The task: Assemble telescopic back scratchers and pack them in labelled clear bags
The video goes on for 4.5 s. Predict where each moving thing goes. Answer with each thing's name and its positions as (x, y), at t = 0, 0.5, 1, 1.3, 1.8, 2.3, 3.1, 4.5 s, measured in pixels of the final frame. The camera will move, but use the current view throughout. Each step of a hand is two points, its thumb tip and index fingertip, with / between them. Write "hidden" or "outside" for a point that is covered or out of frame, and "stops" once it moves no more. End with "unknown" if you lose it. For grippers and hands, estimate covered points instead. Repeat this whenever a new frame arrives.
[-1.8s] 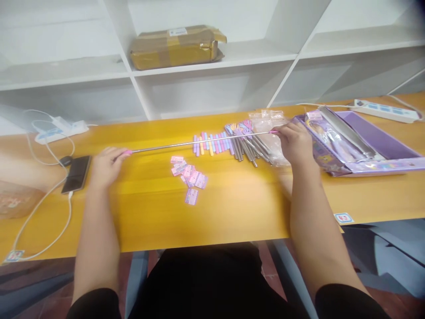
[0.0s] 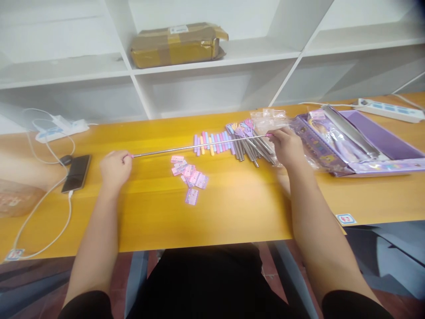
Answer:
pink telescopic back scratcher: (198, 146) (195, 149) (191, 152) (191, 152) (190, 158) (183, 172) (184, 174) (182, 167)
left hand: (127, 157)/(132, 160) (136, 158)/(140, 162) (139, 157)/(142, 166) (139, 158)/(143, 166) (150, 161)/(154, 168) (176, 169)/(176, 175) (180, 175)/(180, 177) (176, 170)/(172, 173)
right hand: (269, 136)/(263, 136) (259, 141)/(251, 142) (250, 145)/(240, 146) (250, 145)/(239, 147) (236, 153)/(226, 151) (199, 175)/(195, 173) (202, 175)/(197, 173) (201, 170)/(200, 168)

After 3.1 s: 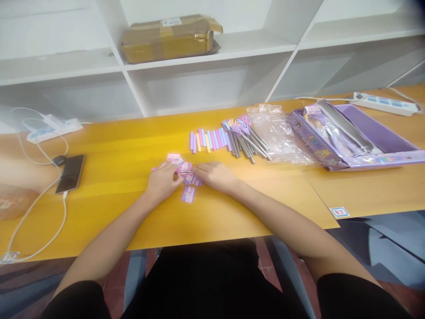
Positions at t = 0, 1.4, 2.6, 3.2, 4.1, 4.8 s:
pink telescopic back scratcher: (181, 172) (178, 165) (187, 142) (195, 140) (195, 145) (181, 165)
left hand: (176, 173)/(176, 176) (172, 168)/(168, 172) (132, 153)/(127, 157) (125, 152)/(119, 157) (137, 154)/(136, 161) (164, 171)/(169, 171)
right hand: (198, 173)/(193, 171) (197, 167)/(196, 166) (253, 134)/(247, 134) (278, 130)/(273, 129) (260, 134)/(254, 134) (209, 162)/(198, 161)

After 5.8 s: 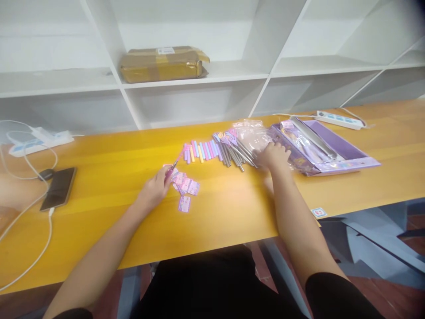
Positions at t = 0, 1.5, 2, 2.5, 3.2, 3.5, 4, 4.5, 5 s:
pink telescopic back scratcher: (174, 166) (178, 173) (198, 177) (199, 187) (204, 189) (202, 188) (201, 189) stops
clear plastic bag: hidden (153, 180) (164, 186) (134, 163) (157, 173) (141, 168) (147, 168) (148, 168) (161, 177)
left hand: (169, 179)/(170, 168) (185, 186)/(182, 192) (187, 192)/(186, 198) (156, 167)/(163, 170) (173, 180)/(169, 171) (168, 176)/(162, 172) (174, 181)/(171, 176) (182, 186)/(181, 181) (179, 181)/(181, 182)
right hand: (254, 149)/(269, 146) (184, 200)/(180, 176) (205, 163)/(202, 170) (199, 186)/(199, 198) (199, 186)/(195, 203) (199, 187)/(195, 204) (199, 187)/(194, 205) (197, 187)/(195, 197) (195, 189)/(200, 198)

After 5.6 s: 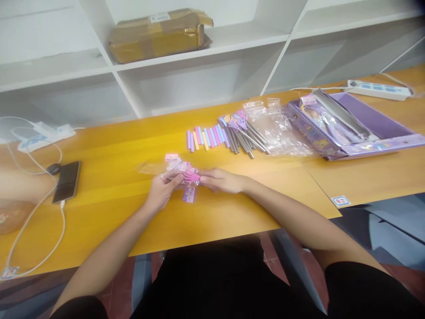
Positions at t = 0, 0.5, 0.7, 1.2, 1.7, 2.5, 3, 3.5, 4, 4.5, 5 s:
pink telescopic back scratcher: (202, 180) (200, 179) (187, 170) (178, 171) (169, 167) (171, 174) (169, 171) (171, 171) (171, 165) (163, 161) (172, 166)
clear plastic bag: (166, 172) (169, 174) (160, 165) (162, 167) (139, 164) (149, 166) (152, 164) (161, 165) (163, 159) (156, 156) (167, 161)
left hand: (184, 175)/(186, 177) (187, 179)/(188, 178) (166, 163)/(167, 165) (174, 168)/(175, 170) (169, 164)/(169, 166) (187, 177)/(188, 178) (186, 174)/(187, 177) (196, 186)/(196, 189) (195, 184)/(194, 190) (189, 178)/(187, 181) (183, 174)/(179, 166)
right hand: (199, 179)/(201, 188) (197, 180)/(194, 185) (198, 173)/(203, 183) (198, 173)/(203, 184) (197, 173)/(199, 178) (194, 176)/(199, 181) (195, 186)/(197, 181) (193, 188)/(200, 184) (194, 188)/(198, 183) (194, 186)/(194, 182) (199, 191)/(192, 195)

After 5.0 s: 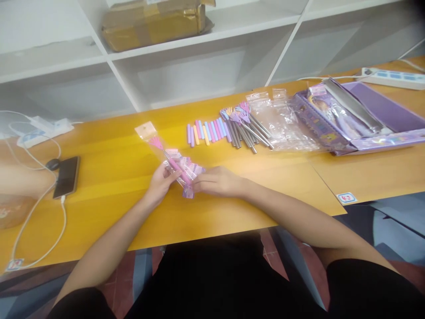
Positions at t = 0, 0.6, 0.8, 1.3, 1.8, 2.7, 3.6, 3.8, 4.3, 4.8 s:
pink telescopic back scratcher: (171, 161) (178, 163) (178, 163) (179, 160) (178, 160) (181, 164) stops
clear plastic bag: (165, 156) (171, 153) (172, 153) (172, 151) (171, 151) (175, 152) stops
left hand: (182, 170)/(178, 162) (190, 179)/(189, 172) (193, 188)/(190, 171) (194, 188)/(191, 173) (193, 186)/(192, 173) (195, 187)/(192, 182) (191, 184)/(193, 180) (191, 184)/(192, 178) (190, 182)/(193, 175) (190, 182)/(193, 175)
right hand: (198, 187)/(191, 191) (193, 188)/(191, 188) (193, 186)/(193, 186) (192, 186)/(196, 178) (190, 190)/(195, 187) (192, 186)/(198, 194) (197, 182)/(196, 194) (196, 181)/(193, 194) (198, 180)/(197, 192) (198, 179)/(200, 190)

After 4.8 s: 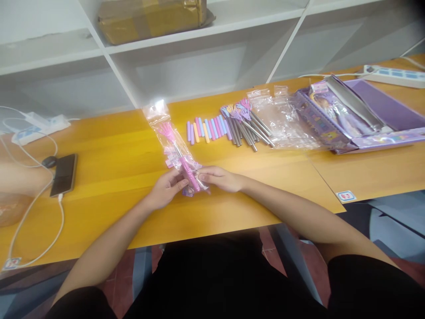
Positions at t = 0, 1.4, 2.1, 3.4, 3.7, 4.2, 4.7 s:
pink telescopic back scratcher: (181, 159) (181, 187) (187, 198) (203, 225) stops
clear plastic bag: (177, 150) (176, 180) (181, 188) (201, 217) stops
small purple label card: hidden (199, 171) (198, 169) (195, 160) (193, 164) (193, 170) (192, 173)
left hand: (190, 181)/(193, 173) (154, 151)/(153, 151) (157, 152)/(151, 148) (173, 165)/(188, 163) (172, 165)/(185, 165) (174, 165)/(191, 165) (173, 164)/(190, 163)
right hand: (198, 177)/(200, 189) (195, 208)/(199, 208) (197, 178)/(198, 165) (198, 163)/(201, 155) (197, 165)/(197, 161) (198, 168)/(193, 166) (201, 169)/(192, 166)

